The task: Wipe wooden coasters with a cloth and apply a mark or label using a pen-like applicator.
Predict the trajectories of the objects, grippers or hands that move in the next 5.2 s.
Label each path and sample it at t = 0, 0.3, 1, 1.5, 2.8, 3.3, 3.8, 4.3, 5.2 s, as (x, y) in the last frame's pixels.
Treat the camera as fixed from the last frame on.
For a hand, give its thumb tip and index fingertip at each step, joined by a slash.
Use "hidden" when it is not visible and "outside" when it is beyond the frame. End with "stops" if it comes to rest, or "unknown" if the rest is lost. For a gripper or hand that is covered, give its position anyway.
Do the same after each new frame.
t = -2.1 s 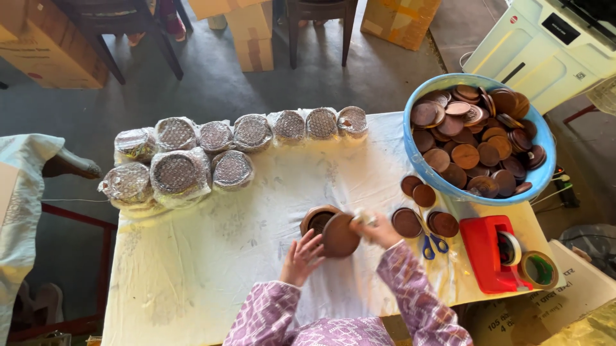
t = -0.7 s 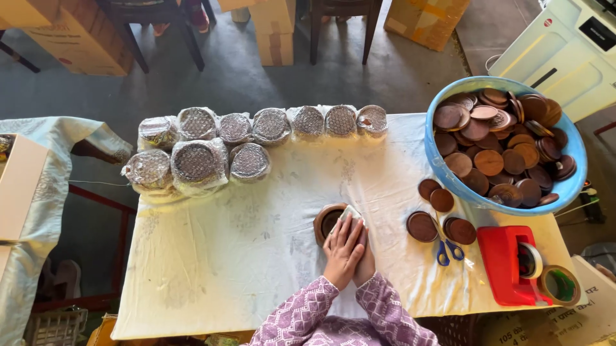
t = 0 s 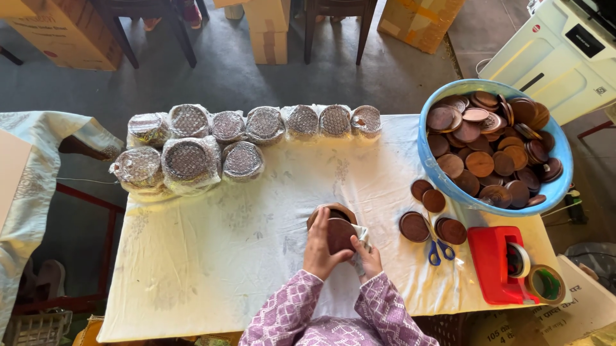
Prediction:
white cloth: (360, 235) (356, 223) (314, 246) (349, 212) (349, 221) (354, 226) (334, 244) (335, 235) (364, 230)
left hand: (352, 256)/(323, 209) (318, 232)/(330, 228) (300, 231)/(326, 225) (349, 250)/(348, 223) (342, 242)/(343, 222) (330, 242)/(337, 234) (308, 230)/(336, 225) (311, 233)/(342, 219) (349, 258)/(340, 219)
right hand: (354, 237)/(352, 234) (348, 229)/(353, 220) (311, 263)/(310, 234) (366, 220)/(342, 214) (350, 229)/(349, 219) (352, 232)/(351, 220) (329, 259)/(329, 234) (331, 250)/(337, 226) (359, 233)/(363, 222)

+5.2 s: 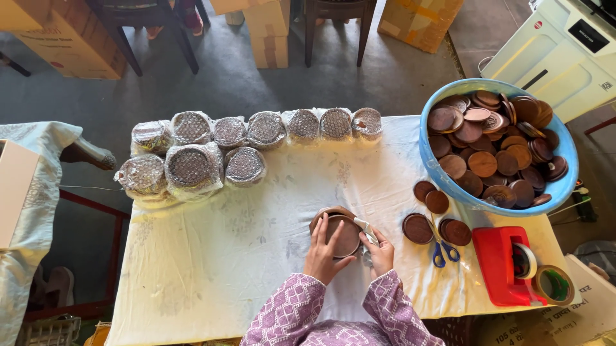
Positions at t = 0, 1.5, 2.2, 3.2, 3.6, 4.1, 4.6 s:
white cloth: (367, 232) (365, 268) (378, 250) (357, 241) (358, 240) (360, 237) (357, 235)
large round wooden coaster: (341, 236) (349, 246) (336, 235) (340, 229) stops
left hand: (352, 260)/(342, 221) (360, 273)/(336, 225) (347, 257)/(325, 219) (350, 246)/(332, 211) stops
right hand: (362, 235)/(366, 224) (357, 246)/(351, 231) (386, 238)/(373, 234) (348, 241)/(355, 222) (349, 240)/(354, 222) (351, 236)/(355, 218) (348, 234)/(355, 216)

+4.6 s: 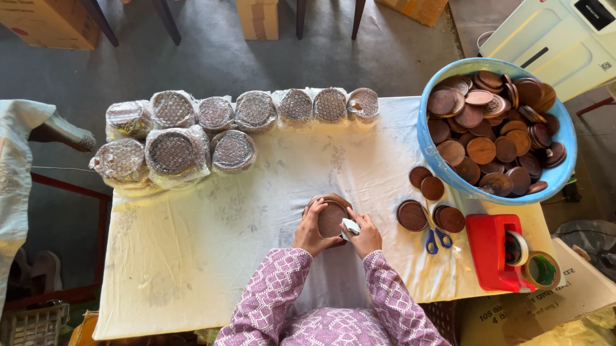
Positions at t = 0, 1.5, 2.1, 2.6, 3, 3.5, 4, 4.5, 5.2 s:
white cloth: (350, 227) (352, 235) (354, 234) (358, 235) (405, 243) (509, 171) (540, 112) (519, 164) (360, 251)
large round wooden coaster: (330, 219) (335, 227) (333, 242) (331, 255) (386, 247) (524, 153) (495, 152) stops
round wooden coaster: hidden hidden hidden hidden hidden hidden hidden (501, 134) (375, 231)
right hand: (341, 226)/(348, 207) (344, 233)/(348, 218) (347, 231)/(351, 217) (360, 238)/(355, 224) (396, 246)/(389, 238) (501, 166)/(500, 159) (533, 109)/(544, 101) (511, 164)/(519, 150) (368, 259)/(362, 233)

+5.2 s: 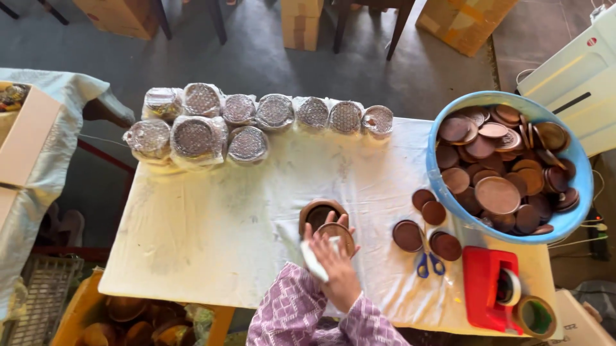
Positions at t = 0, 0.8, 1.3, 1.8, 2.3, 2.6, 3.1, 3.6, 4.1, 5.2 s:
white cloth: (316, 258) (310, 237) (317, 221) (298, 218) (317, 229) (312, 216) (297, 224) (308, 215) (324, 231) hidden
round wooden coaster: (334, 240) (300, 244) (292, 234) (292, 228) (289, 225) (289, 229) (292, 220) (301, 220) (297, 225) (305, 225)
left hand: (304, 225)/(332, 213) (307, 242)/(305, 221) (288, 228)/(290, 217) (278, 227)/(301, 215) (289, 227)/(280, 205) (279, 219)/(286, 207) (265, 213)/(298, 209) (277, 219)/(305, 202) (291, 217)/(279, 200) (327, 244)/(317, 210)
right hand: (323, 267)/(318, 239) (316, 240)/(300, 233) (311, 225)/(314, 217) (295, 232)/(300, 214) (309, 225)/(308, 218) (307, 223)/(310, 210) (285, 238)/(292, 210) (296, 223)/(309, 202) (308, 226)/(313, 216) (318, 225)/(319, 215)

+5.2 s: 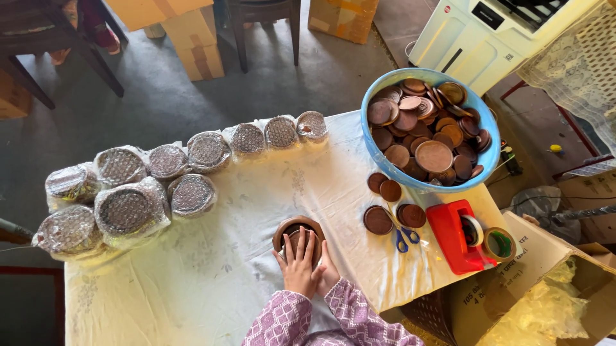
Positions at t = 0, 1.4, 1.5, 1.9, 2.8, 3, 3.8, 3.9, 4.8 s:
white cloth: hidden (334, 252) (336, 251) (301, 276) (426, 181) (409, 158) (413, 129) (428, 132) (294, 268)
round wooden coaster: (302, 249) (303, 261) (302, 262) (294, 238) stops
round wooden coaster: hidden hidden hidden hidden hidden hidden (403, 114) (413, 116) (295, 257)
left hand: (330, 263)/(311, 232) (335, 283)/(315, 244) (332, 283)/(310, 244) (254, 291)/(249, 265) (260, 298)/(262, 287) (261, 295)/(264, 286) (262, 294)/(266, 291) (260, 295)/(264, 292) (270, 250)/(290, 234)
right hand: (314, 243)/(311, 232) (325, 252)/(320, 245) (326, 251)/(326, 242) (304, 269)/(298, 261) (420, 171)/(413, 174) (408, 134)/(400, 148) (410, 117)/(415, 122) (417, 125)/(422, 129) (294, 283)/(285, 264)

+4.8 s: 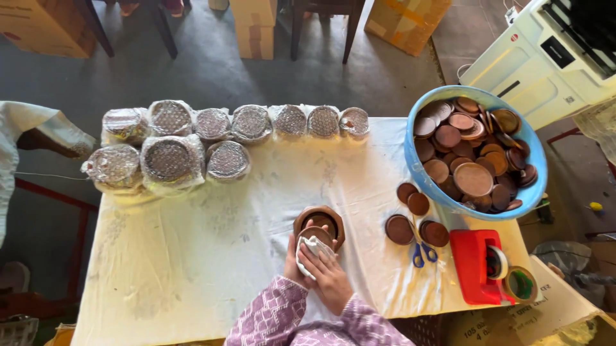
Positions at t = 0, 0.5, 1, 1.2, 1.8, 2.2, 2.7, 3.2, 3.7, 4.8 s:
white cloth: (313, 254) (320, 244) (317, 233) (301, 250) (313, 230) (315, 241) (321, 234) (320, 235) (328, 260) (333, 242)
round wooden coaster: (315, 244) (311, 240) (311, 243) (308, 237) (303, 237) (308, 237) (309, 238) (309, 240) (316, 247) (313, 243)
left hand: (293, 232)/(314, 221) (290, 229)/(309, 216) (292, 230)/(311, 219) (287, 226)/(307, 214) (279, 225)/(300, 212) (286, 225)/(309, 213) (290, 226)/(310, 215) (290, 228)/(307, 216) (326, 241)/(328, 224) (289, 233)/(311, 223)
right hand: (309, 268)/(305, 248) (314, 262)/(306, 242) (309, 255)/(301, 234) (297, 265)/(290, 244) (303, 253)/(298, 230) (306, 258)/(301, 237) (311, 253)/(306, 233) (310, 256)/(306, 233) (342, 238)/(323, 235) (335, 251)/(334, 237)

